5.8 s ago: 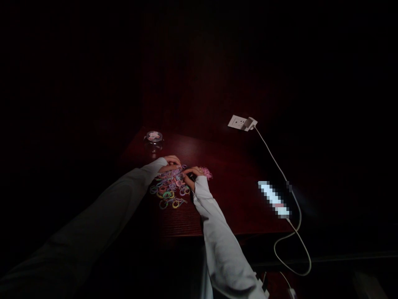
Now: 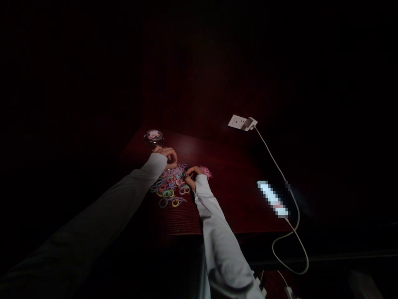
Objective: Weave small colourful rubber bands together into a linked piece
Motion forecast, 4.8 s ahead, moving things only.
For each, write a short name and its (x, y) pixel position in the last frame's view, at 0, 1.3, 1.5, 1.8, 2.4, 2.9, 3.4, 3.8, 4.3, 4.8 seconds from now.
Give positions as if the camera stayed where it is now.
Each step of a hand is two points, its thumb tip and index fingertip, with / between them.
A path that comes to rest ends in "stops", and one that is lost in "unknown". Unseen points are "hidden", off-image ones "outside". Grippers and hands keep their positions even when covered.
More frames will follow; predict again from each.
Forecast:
left hand: (173, 162)/(173, 160) (179, 168)/(180, 167) (180, 166)/(181, 166) (182, 163)/(181, 166) (186, 166)/(181, 171) (187, 167)/(183, 172) (186, 168)/(184, 172) (186, 167)/(183, 172) (184, 166)/(181, 170) (181, 163)/(178, 166)

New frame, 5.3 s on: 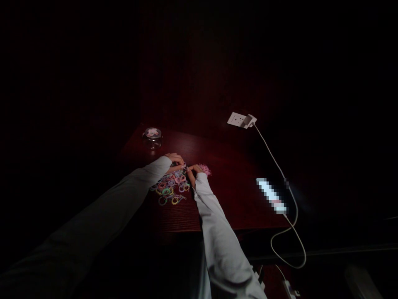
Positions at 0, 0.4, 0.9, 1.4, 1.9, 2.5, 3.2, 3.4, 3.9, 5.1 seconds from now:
right hand: (187, 168)/(186, 174) (186, 168)/(186, 173) (187, 167)/(186, 172) (186, 170)/(186, 174) (187, 169)/(187, 174) (187, 168)/(187, 173) (187, 168)/(188, 174) (187, 168)/(187, 174) (209, 166)/(207, 169) unknown

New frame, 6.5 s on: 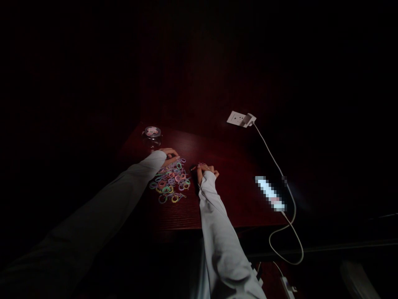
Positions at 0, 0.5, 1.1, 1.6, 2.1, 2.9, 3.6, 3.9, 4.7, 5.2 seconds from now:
left hand: (177, 157)/(176, 159) (181, 163)/(182, 165) (176, 169)/(178, 165) (179, 161)/(175, 159) (178, 158)/(175, 159) (176, 171)/(177, 167) (176, 161)/(176, 159) (177, 166)/(178, 163) (174, 172)/(181, 160) (172, 171)/(181, 160)
right hand: (198, 166)/(193, 171) (195, 167)/(190, 173) (195, 167)/(190, 173) (194, 167)/(189, 172) (195, 167)/(189, 172) (194, 167)/(189, 173) (193, 167)/(187, 172) (187, 169)/(180, 172) (185, 172)/(178, 179) (183, 172)/(179, 172)

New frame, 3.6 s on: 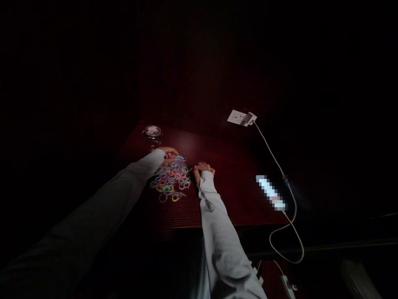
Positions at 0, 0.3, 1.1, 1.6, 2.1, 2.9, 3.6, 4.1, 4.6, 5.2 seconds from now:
left hand: (176, 160)/(176, 158) (177, 164)/(178, 162) (174, 171)/(181, 159) (172, 170)/(181, 159) (174, 162)/(179, 158) (175, 165)/(176, 163) (177, 161)/(176, 162) (175, 167)/(178, 164) (176, 161)/(175, 162) (177, 159)/(177, 159)
right hand: (194, 166)/(188, 171) (187, 168)/(181, 171) (185, 171)/(178, 178) (183, 171)/(179, 171) (183, 171)/(180, 174) (193, 164)/(185, 168) (190, 163)/(185, 171) (190, 164)/(185, 171) (190, 163)/(185, 172) (192, 162)/(186, 175)

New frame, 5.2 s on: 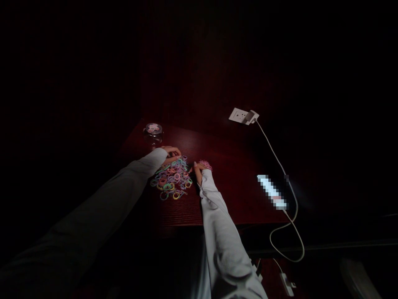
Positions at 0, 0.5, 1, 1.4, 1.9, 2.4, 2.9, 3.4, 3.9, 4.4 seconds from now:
left hand: (178, 157)/(178, 158) (177, 150)/(176, 152) (175, 149)/(168, 153) (177, 151)/(166, 156) (180, 151)/(172, 156) (180, 153)/(183, 153) (178, 151)/(185, 158) (166, 127)/(179, 144) (172, 134)/(176, 151) (183, 150)/(186, 155)
right hand: (193, 160)/(187, 173) (188, 161)/(181, 171) (201, 156)/(188, 172) (201, 158)/(188, 178) (200, 156)/(186, 175) (198, 157)/(189, 157) (185, 167)/(181, 162) (191, 164)/(182, 161) stops

